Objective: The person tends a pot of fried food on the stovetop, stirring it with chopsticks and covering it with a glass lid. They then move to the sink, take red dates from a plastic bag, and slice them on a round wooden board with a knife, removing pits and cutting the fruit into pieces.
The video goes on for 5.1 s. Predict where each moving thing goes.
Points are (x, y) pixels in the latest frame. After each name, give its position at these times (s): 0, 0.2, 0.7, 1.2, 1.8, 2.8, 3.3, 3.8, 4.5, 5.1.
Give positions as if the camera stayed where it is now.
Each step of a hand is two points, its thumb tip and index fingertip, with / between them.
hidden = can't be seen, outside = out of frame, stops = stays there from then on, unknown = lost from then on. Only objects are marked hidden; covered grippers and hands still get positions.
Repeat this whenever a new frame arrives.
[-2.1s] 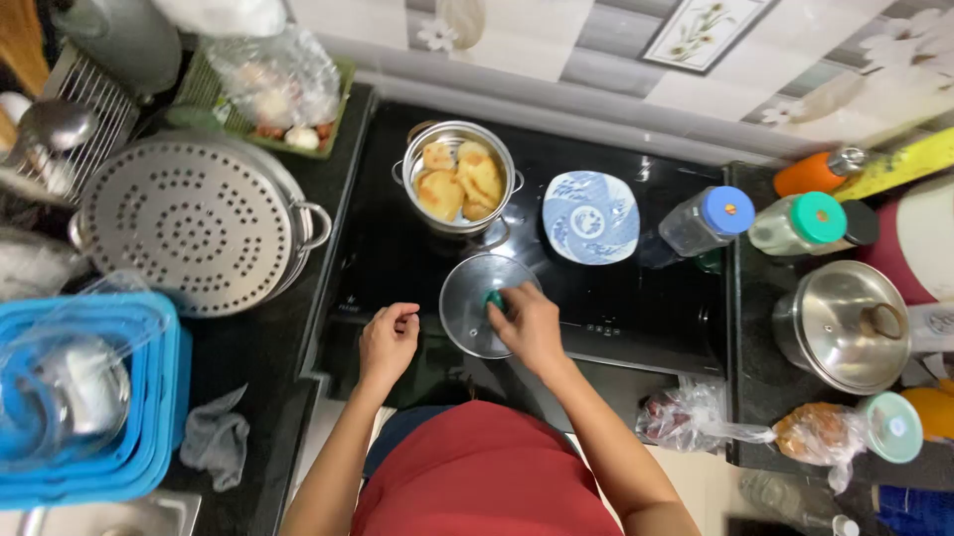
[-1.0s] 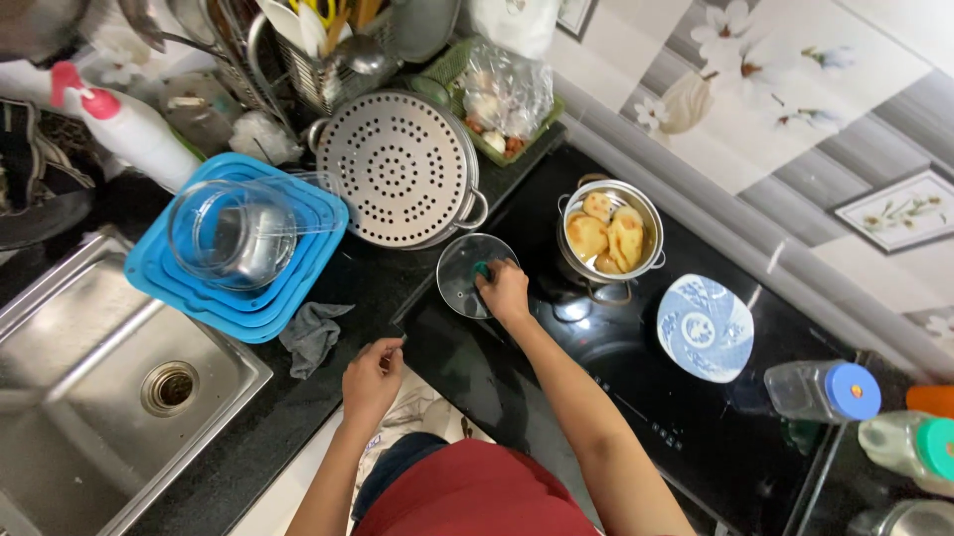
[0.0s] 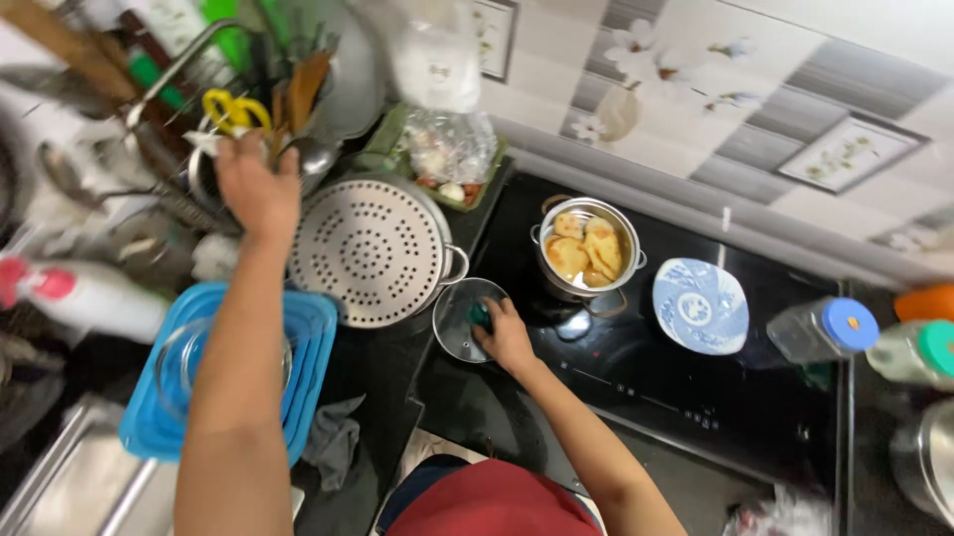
glass lid with green knob: (473, 319) (474, 302) (533, 319) stops
pair of wooden chopsticks: hidden hidden (250, 134) (574, 321) (646, 296) (686, 290) (674, 295) (653, 299) (636, 285) (648, 286)
left hand: (292, 153)/(261, 133) (264, 152)/(256, 151) (215, 136)/(225, 141) (511, 316)/(514, 315) (552, 402)/(559, 396) (546, 408)/(553, 402) (546, 409)/(553, 403) (547, 411)/(551, 402) (549, 413)/(552, 402) (540, 346)/(542, 339)
right hand: (476, 330)/(484, 298) (481, 323)/(487, 294) (512, 343)/(508, 333) (612, 317)/(595, 317) (653, 309)/(654, 295) (724, 295)/(702, 292) (700, 295)/(685, 291) (658, 298)/(652, 295) (638, 288)/(631, 281) (660, 288)/(652, 282)

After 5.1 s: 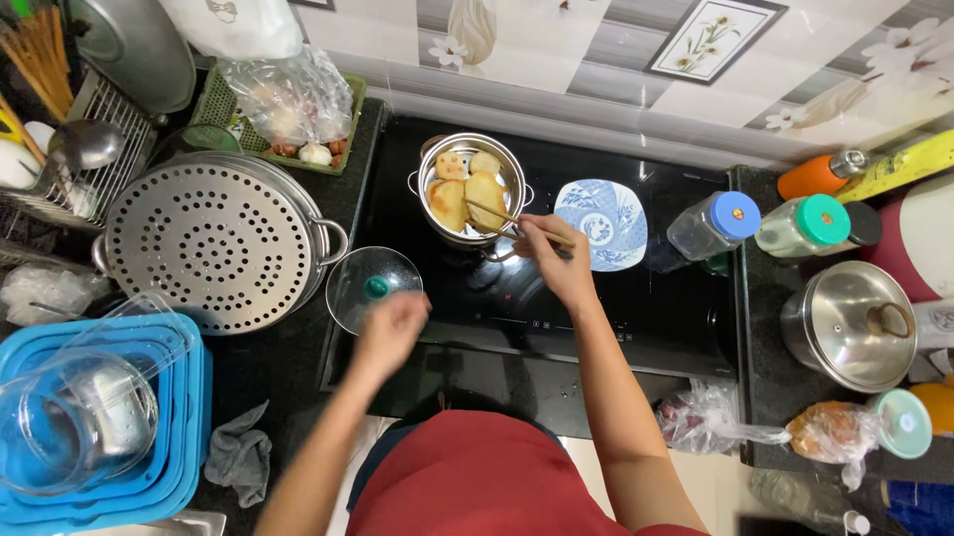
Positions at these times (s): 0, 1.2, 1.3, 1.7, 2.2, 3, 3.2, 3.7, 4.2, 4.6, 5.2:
pair of wooden chopsticks: (516, 226) (491, 236) (498, 232) (530, 230) (544, 240) (487, 211) (498, 211) (524, 207) (519, 203) (523, 201) (510, 204)
left hand: (421, 308)/(424, 301) (403, 195)/(403, 203) (403, 194)/(404, 202) (404, 193)/(404, 201) (405, 189)/(405, 198) (406, 190)/(406, 206) (407, 191)/(406, 205) stops
right hand: (526, 226)/(519, 221) (502, 241)/(492, 238) (518, 235)/(506, 232) (560, 224)/(548, 227) (561, 226)/(548, 232) (487, 217)/(484, 211) (522, 208)/(509, 209) (542, 202)/(531, 202) (533, 200)/(522, 198) (542, 201)/(529, 199) (526, 201)/(514, 199)

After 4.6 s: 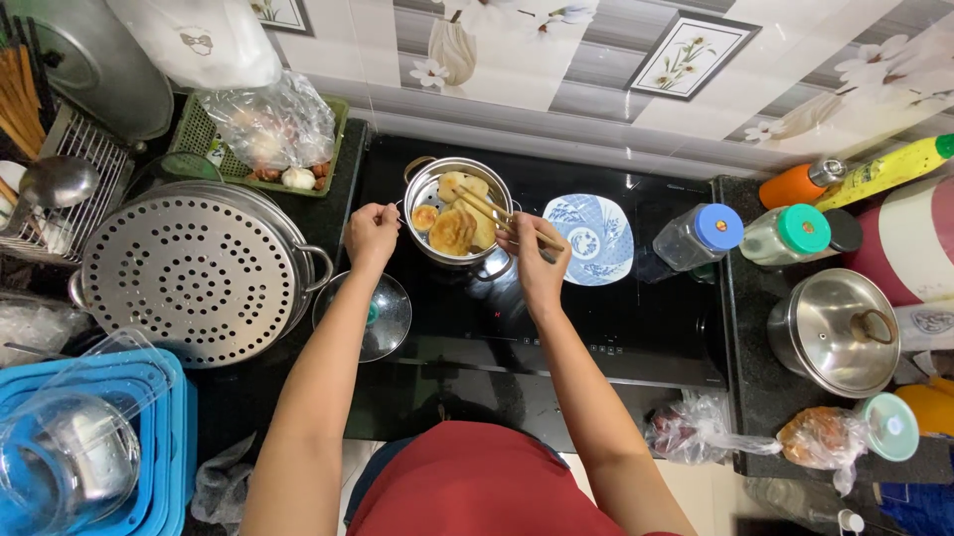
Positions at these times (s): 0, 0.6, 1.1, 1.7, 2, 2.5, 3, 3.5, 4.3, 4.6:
pair of wooden chopsticks: (505, 217) (492, 220) (485, 225) (476, 242) (490, 236) (478, 243) (505, 231) (525, 229) (511, 249) (520, 263)
left hand: (393, 204)/(392, 219) (392, 205)/(394, 219) (393, 204)/(394, 218) (392, 203)/(394, 217) (393, 203)/(394, 218) (393, 205)/(393, 220) (392, 206)/(393, 221) (390, 206)/(392, 218) (393, 207)/(389, 213) (383, 255)/(378, 248)
right hand: (524, 216)/(512, 215) (508, 217)/(496, 216) (500, 223)/(489, 223) (490, 242)/(479, 242) (514, 231)/(500, 232) (493, 238)/(481, 240) (518, 224)/(505, 222) (534, 221)/(523, 223) (522, 247)/(513, 246) (529, 269)/(521, 263)

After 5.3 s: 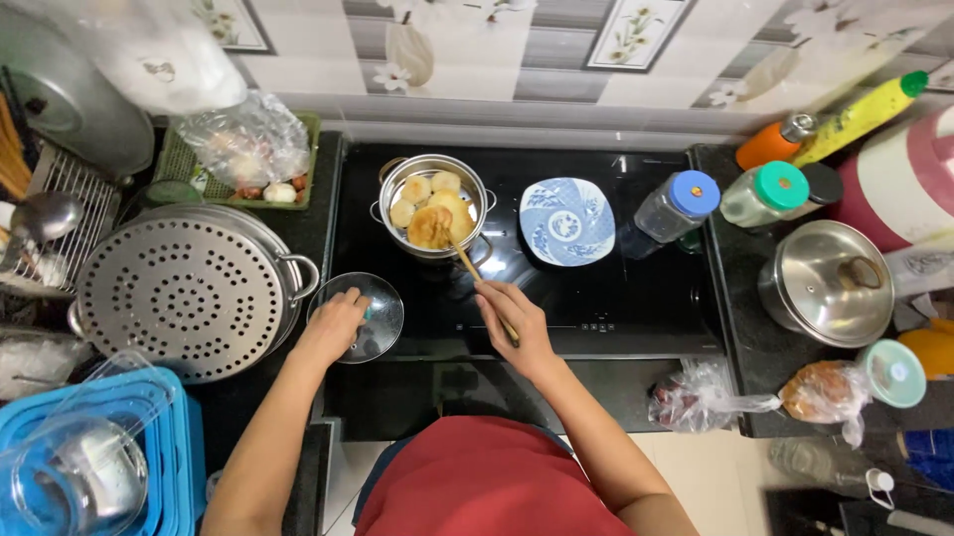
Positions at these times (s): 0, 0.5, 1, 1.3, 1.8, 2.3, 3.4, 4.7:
glass lid with green knob: (358, 317) (412, 279) (427, 204) (430, 205) (393, 202) stops
pair of wooden chopsticks: (483, 287) (539, 276) (563, 259) (561, 255) (539, 250) (535, 217) (523, 228) (523, 228)
clear jar with blue lid: (677, 207) (677, 207) (677, 207) (677, 207) (677, 207) (677, 207) (677, 207) (654, 277)
left hand: (354, 325)/(363, 309) (412, 264)/(405, 252) (435, 203)/(426, 192) (444, 202)/(428, 192) (425, 206)/(414, 184) (360, 385)/(353, 369) (370, 403)/(366, 387) (376, 453)/(373, 434)
right hand: (481, 298)/(478, 283) (541, 282)/(537, 277) (575, 270)/(561, 262) (571, 268)/(558, 258) (545, 265)/(534, 251) (522, 251)/(527, 231) (541, 264)/(532, 214) (625, 282)/(678, 290)

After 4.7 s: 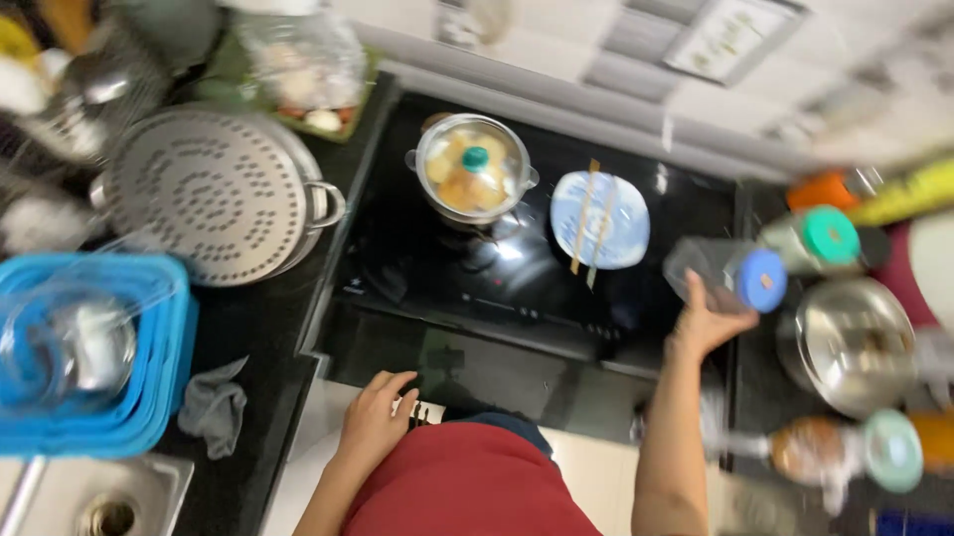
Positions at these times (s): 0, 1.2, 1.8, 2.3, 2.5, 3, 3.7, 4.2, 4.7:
clear jar with blue lid: (724, 275) (621, 406) (608, 400) (752, 346) (789, 340) (796, 350) (803, 371) (803, 371) hidden
left hand: (414, 394)/(414, 377) (444, 463)/(449, 446) (524, 453)/(531, 428) (550, 455)/(552, 434) (556, 454)/(555, 434) (558, 459)/(557, 440) (528, 451)/(524, 430) (432, 491)/(424, 466) outside
right hand: (690, 276)/(750, 294) (586, 418)/(659, 404) (572, 421)/(625, 384) (696, 363)/(767, 342) (730, 358)/(815, 346) (748, 366)/(836, 364) (680, 373)/(709, 362) (636, 404)/(653, 410) outside

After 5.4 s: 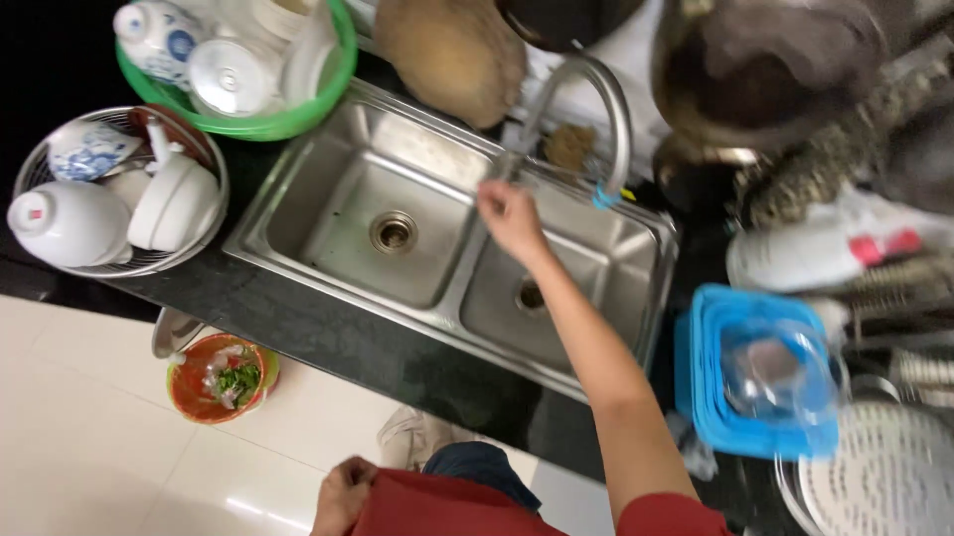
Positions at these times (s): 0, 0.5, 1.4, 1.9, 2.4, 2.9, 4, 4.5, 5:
round wooden cutting board: (449, 52) (428, 67) (423, 181) (416, 319) (413, 320) (412, 319) (468, 291) stops
left hand: (368, 480)/(372, 476) (350, 466)/(347, 472) (356, 364)/(353, 354) (411, 351)/(382, 301) (406, 349)/(385, 301) (407, 347)/(389, 298) (439, 316)/(394, 279) unknown
right hand: (482, 200)/(477, 189) (446, 83)/(489, 34) (433, 184)/(449, 158) (454, 310)/(461, 302) (451, 310)/(474, 312) (458, 315)/(479, 314) (567, 382)/(584, 368) outside outside

